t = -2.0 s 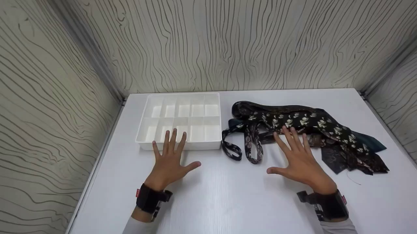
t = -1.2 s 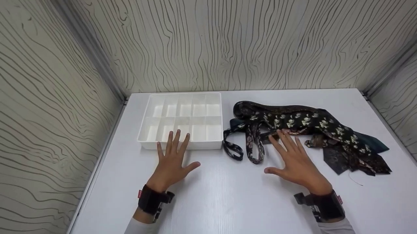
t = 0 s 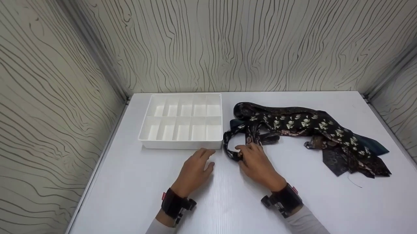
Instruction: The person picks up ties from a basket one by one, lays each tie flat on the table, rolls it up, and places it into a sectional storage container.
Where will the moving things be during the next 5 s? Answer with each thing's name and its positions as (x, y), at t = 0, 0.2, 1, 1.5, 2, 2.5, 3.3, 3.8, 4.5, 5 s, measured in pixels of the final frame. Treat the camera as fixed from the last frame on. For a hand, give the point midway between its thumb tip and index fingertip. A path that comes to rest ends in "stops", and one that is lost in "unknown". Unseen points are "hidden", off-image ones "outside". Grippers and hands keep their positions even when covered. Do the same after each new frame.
black tie with cream flowers: (298, 123) (298, 122) (296, 122) (289, 127) (283, 136) (268, 143) (268, 151) (263, 152) (251, 153) (249, 168)
left hand: (219, 162) (228, 164) (230, 166) (216, 165) (195, 162) (181, 159) (170, 157) (165, 157) (155, 156) (153, 161)
right hand: (243, 160) (238, 167) (233, 161) (244, 157) (261, 153) (274, 150) (296, 157) (311, 157) (322, 161) (319, 177)

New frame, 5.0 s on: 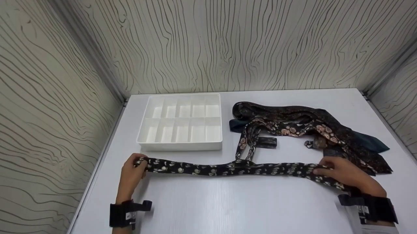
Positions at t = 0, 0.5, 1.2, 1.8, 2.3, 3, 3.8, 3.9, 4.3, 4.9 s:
black tie with cream flowers: (249, 169) (249, 169) (249, 172) (249, 172) (259, 172) (269, 170) (272, 171) stops
left hand: (152, 164) (153, 169) (145, 168) (145, 171) (149, 171) (158, 170) (169, 169) (170, 170) (179, 171) (185, 172)
right hand: (320, 177) (321, 174) (320, 174) (304, 166) (239, 180) (236, 183) stops

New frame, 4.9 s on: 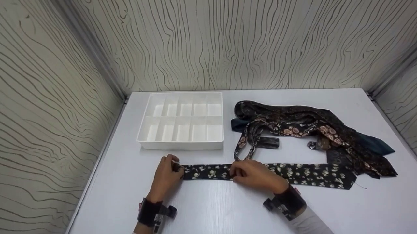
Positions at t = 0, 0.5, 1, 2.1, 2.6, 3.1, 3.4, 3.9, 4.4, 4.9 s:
left hand: (186, 171) (196, 172) (195, 171) (193, 180) (199, 181) (201, 183) (204, 183) (205, 185) (203, 182) (203, 182)
right hand: (237, 183) (237, 183) (233, 183) (198, 181) (200, 181) (203, 184) (206, 184) (210, 186) (216, 181) (219, 178)

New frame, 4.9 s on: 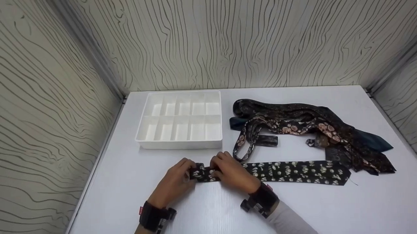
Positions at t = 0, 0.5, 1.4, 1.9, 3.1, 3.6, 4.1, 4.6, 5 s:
black tie with cream flowers: (270, 172) (270, 172) (269, 173) (267, 172) (267, 173) (265, 172) (262, 173) (259, 174) (258, 174)
left hand: (201, 181) (203, 183) (209, 185) (210, 184) (215, 186) stops
right hand: (217, 177) (207, 181) (212, 184) (218, 183) (215, 184) (216, 185) stops

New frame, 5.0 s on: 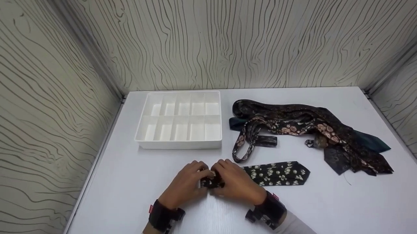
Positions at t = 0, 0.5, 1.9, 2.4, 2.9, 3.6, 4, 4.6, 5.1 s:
black tie with cream flowers: (257, 174) (256, 174) (254, 173) (252, 172) (251, 171) (251, 171) (217, 181) stops

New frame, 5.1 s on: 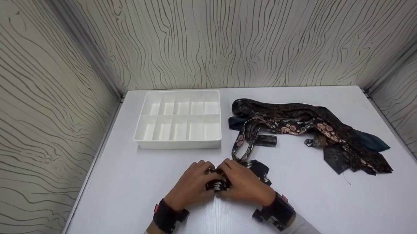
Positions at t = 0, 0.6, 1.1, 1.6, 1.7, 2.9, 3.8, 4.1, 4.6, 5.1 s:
black tie with cream flowers: (219, 181) (222, 181) (223, 181) (223, 179) (224, 179) (226, 179) (227, 178) (228, 176) (226, 174) (219, 168)
left hand: (224, 189) (227, 188) (227, 188) (228, 186) (229, 186) (232, 185) (232, 184) (228, 176) (230, 173) (226, 169)
right hand: (224, 188) (228, 187) (227, 186) (230, 186) (229, 186) (231, 184) (233, 185) (234, 185) (230, 182) (229, 174)

